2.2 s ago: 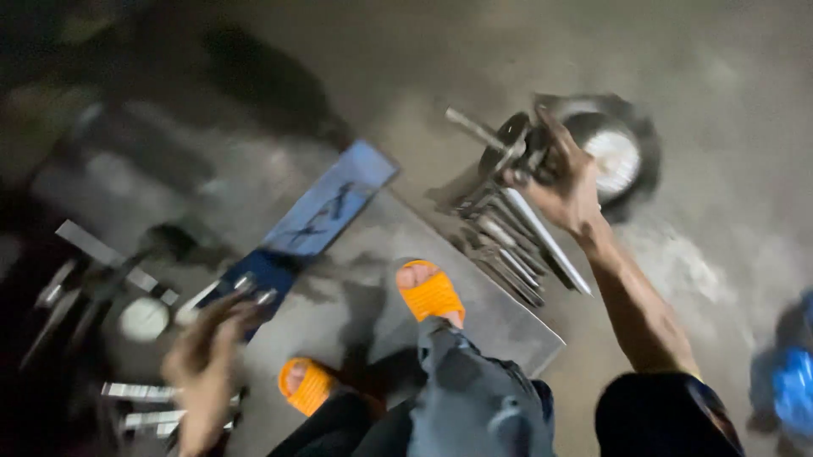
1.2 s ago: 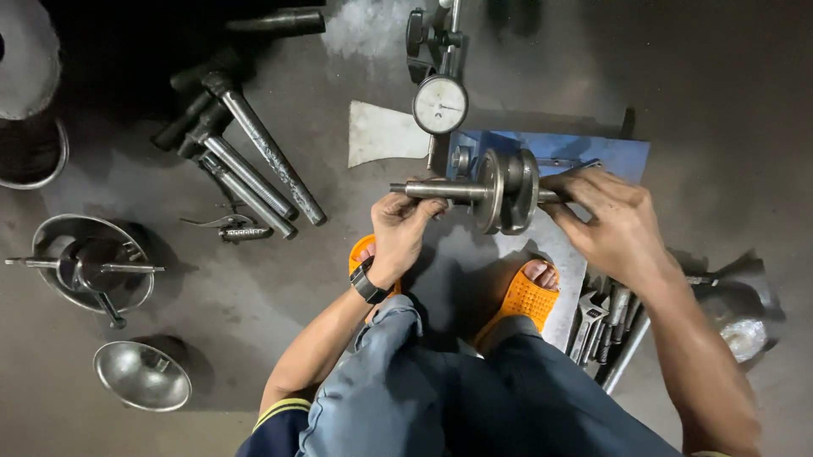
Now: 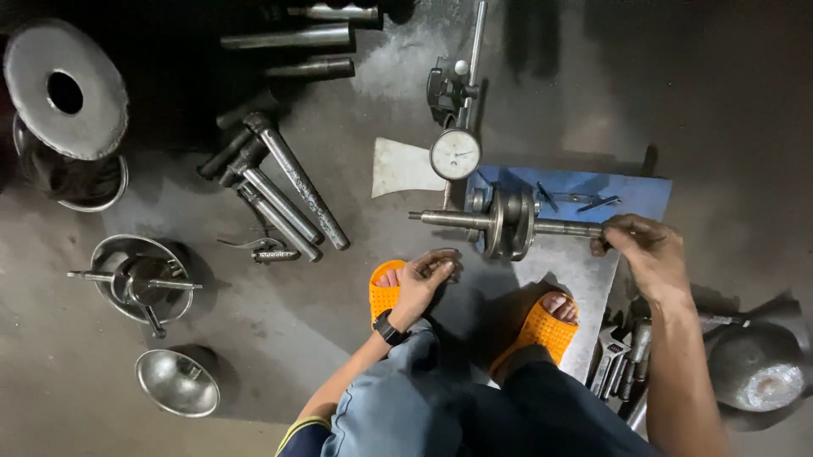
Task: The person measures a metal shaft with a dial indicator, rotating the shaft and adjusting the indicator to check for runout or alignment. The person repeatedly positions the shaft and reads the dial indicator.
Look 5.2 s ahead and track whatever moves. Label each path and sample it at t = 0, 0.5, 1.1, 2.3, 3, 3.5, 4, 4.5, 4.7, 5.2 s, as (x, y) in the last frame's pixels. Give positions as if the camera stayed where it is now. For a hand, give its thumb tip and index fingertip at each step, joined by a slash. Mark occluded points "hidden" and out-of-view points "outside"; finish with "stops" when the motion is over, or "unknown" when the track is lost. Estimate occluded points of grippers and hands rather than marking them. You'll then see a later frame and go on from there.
steel crankshaft with connecting rod: (511, 225) (509, 224) (509, 224) (508, 219) (505, 219) (502, 217) (508, 220) (522, 247) (549, 340) (506, 289)
left hand: (452, 266)/(456, 254) (451, 264)/(456, 253) (449, 263)/(455, 254) (443, 238)/(436, 216) (424, 260)/(430, 252) (437, 255)/(442, 245) (447, 223)/(455, 225) (380, 246)/(381, 231) (367, 230)/(398, 217) (442, 242)/(514, 254)
right hand: (606, 234)/(601, 233) (605, 242)/(608, 219) (601, 245)/(609, 225) (529, 125)/(515, 132) (489, 177)/(484, 178) (485, 170)/(487, 173) (489, 151)/(509, 150) (527, 302)/(531, 299) (579, 438)/(589, 414) (601, 343)/(579, 318)

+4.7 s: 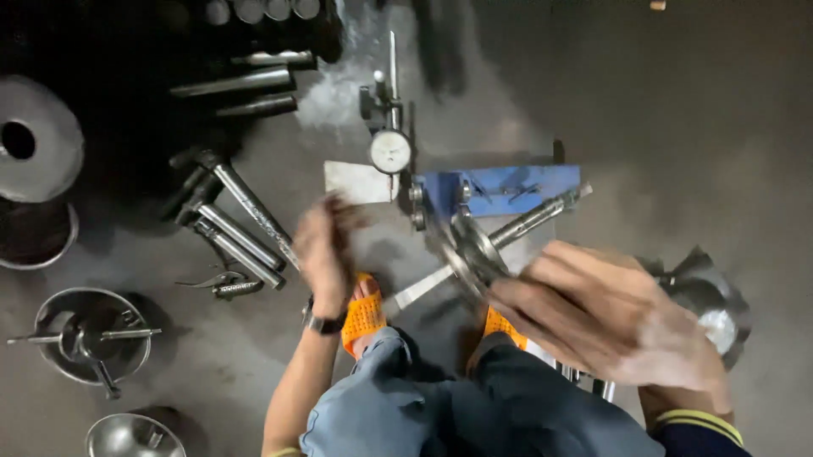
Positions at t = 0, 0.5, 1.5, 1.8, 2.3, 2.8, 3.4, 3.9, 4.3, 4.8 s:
steel crankshaft with connecting rod: (473, 254) (443, 240) (452, 214) (451, 209) (459, 213) stops
left hand: (320, 215)/(346, 203) (382, 205)/(441, 205) (408, 225)/(409, 230) (405, 222)/(404, 233) (401, 242)/(402, 235) (401, 260)/(405, 252) stops
right hand: (498, 305)/(499, 281) (529, 274)/(510, 261) (498, 218)/(495, 203) (489, 209)/(487, 198) (519, 194)/(520, 207) (512, 215)/(512, 198) (512, 214)/(511, 199) (509, 218)/(508, 198) (511, 212)/(509, 203) (511, 211)/(510, 202)

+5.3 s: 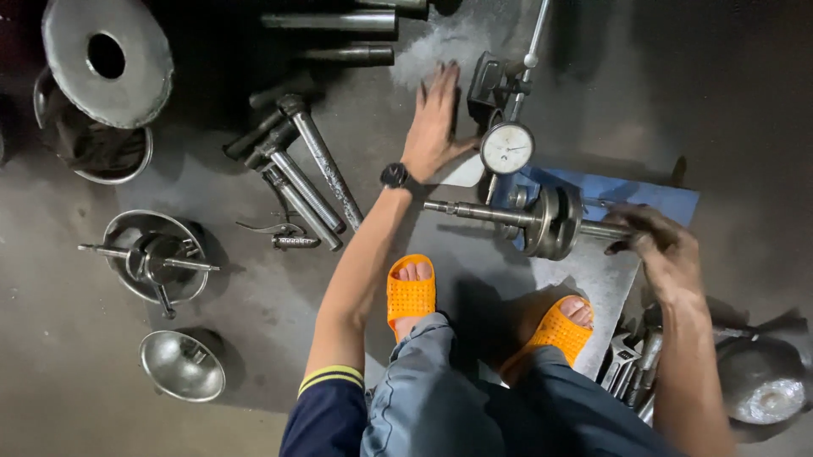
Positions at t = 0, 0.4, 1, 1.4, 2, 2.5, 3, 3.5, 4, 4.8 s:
dial indicator on magnetic stand: (508, 127) (508, 126) (452, 119) (451, 120) (452, 126) stops
left hand: (484, 141)/(454, 68) (473, 106)/(482, 43) (438, 100)/(431, 40) (455, 97)/(430, 41) (457, 103)/(433, 46) (447, 102)/(432, 45) (446, 100)/(430, 46) (454, 101)/(430, 45) (451, 100)/(431, 46) (435, 104)/(432, 44)
right hand: (628, 238)/(621, 217) (616, 247)/(618, 222) (643, 227)/(627, 226) (622, 241)/(622, 229) (637, 227)/(621, 226) (642, 231)/(623, 227) (621, 238)/(621, 231) (638, 234)/(618, 218) (621, 244)/(622, 225) (619, 243)/(625, 227)

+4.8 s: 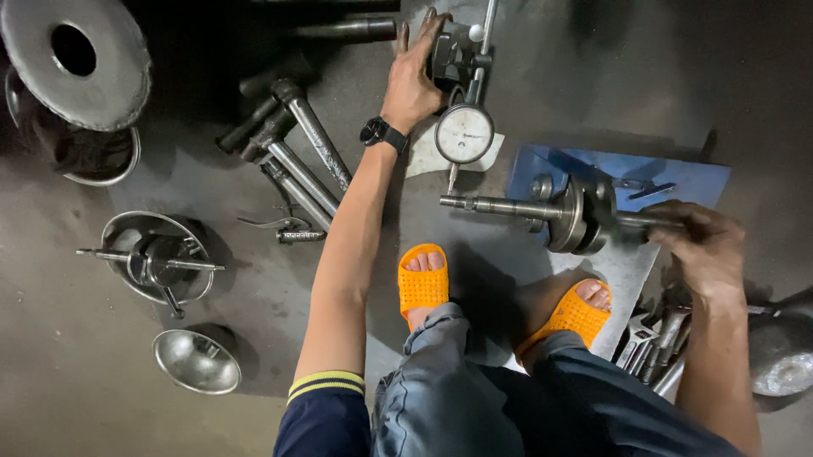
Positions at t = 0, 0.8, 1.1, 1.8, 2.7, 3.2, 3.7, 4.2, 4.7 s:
left hand: (445, 82)/(441, 15) (450, 80)/(440, 19) (465, 80)/(440, 18) (463, 82)/(439, 18) (466, 139)/(415, 78) (457, 256)/(459, 249) (464, 257)/(467, 250) stops
right hand: (651, 231)/(658, 214) (650, 230)/(655, 215) (673, 234)/(652, 202) (651, 236)/(655, 212) (651, 236)/(658, 200) (667, 216)/(653, 218) (666, 238)/(656, 198) (675, 220)/(651, 221) (643, 234)/(652, 214)

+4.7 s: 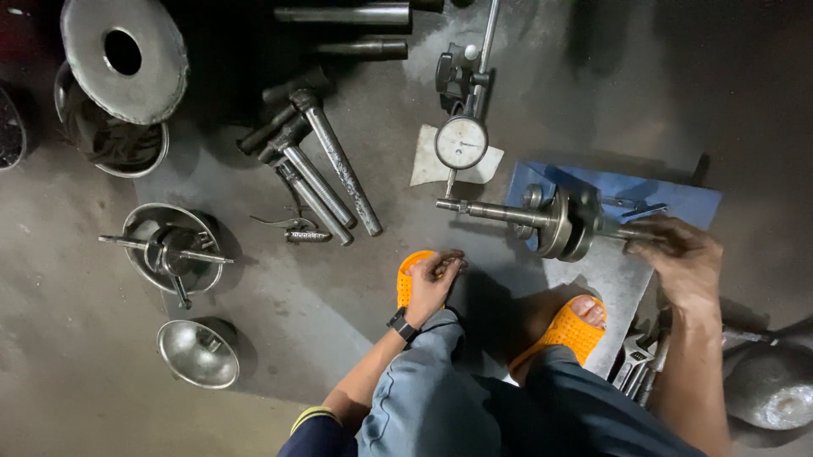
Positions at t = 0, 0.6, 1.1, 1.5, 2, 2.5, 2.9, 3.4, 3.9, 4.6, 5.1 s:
steel crankshaft with connecting rod: (569, 223) (570, 222) (571, 295) (339, 372) (305, 326) (311, 316) stops
short steel-handled hammer: (310, 175) (310, 175) (310, 175) (310, 175) (310, 175) (310, 175) (310, 175) (310, 175) (313, 168) (324, 324) (342, 333)
short ribbed metal chisel: (309, 236) (309, 236) (309, 236) (309, 236) (309, 236) (310, 229) (309, 348) (354, 387) (288, 395) (291, 339) (310, 334)
left hand: (459, 261)/(463, 255) (492, 233)/(468, 243) (476, 319)/(472, 304) (298, 421)/(299, 409) (285, 358)/(287, 351) (300, 362)/(307, 352) (302, 409)/(293, 368) (347, 386)/(351, 384) (277, 398)/(266, 392) (268, 373)/(246, 375) (283, 363)/(260, 366)
right hand: (630, 246)/(639, 227) (647, 237)/(640, 224) (653, 313)/(673, 294) (357, 361)/(355, 352) (311, 311)/(302, 304) (307, 253)/(304, 237) (280, 368)/(285, 359) (319, 229)/(316, 224) (296, 182)/(304, 168) (293, 366)/(298, 353) (313, 372)/(302, 360)

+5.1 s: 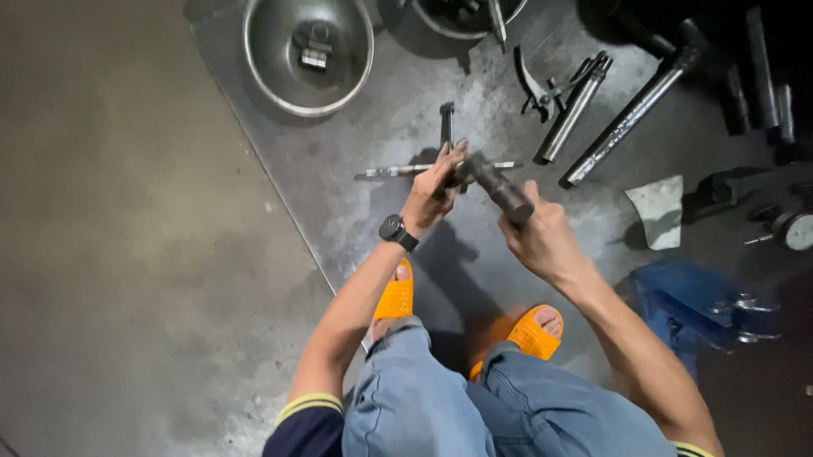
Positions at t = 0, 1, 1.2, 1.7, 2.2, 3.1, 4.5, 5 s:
steel crankshaft with connecting rod: (447, 168) (447, 168) (448, 164) (620, 220) outside (746, 333) (690, 322) (685, 322)
short steel-handled hammer: (518, 213) (608, 92) stops
short ribbed metal chisel: (452, 175) (541, 119) (538, 126) stops
left hand: (463, 173)/(468, 152) (448, 197)/(448, 200) (423, 170)/(423, 162) (602, 199)/(609, 191) outside (770, 307)/(767, 303) (684, 310)/(686, 305) (683, 304)/(680, 302)
right hand: (508, 215)/(519, 197) (563, 114)/(574, 105) (495, 172)/(502, 150) (700, 287)/(715, 272) outside (793, 372)/(804, 371) (742, 373)/(743, 367) (744, 372)/(731, 368)

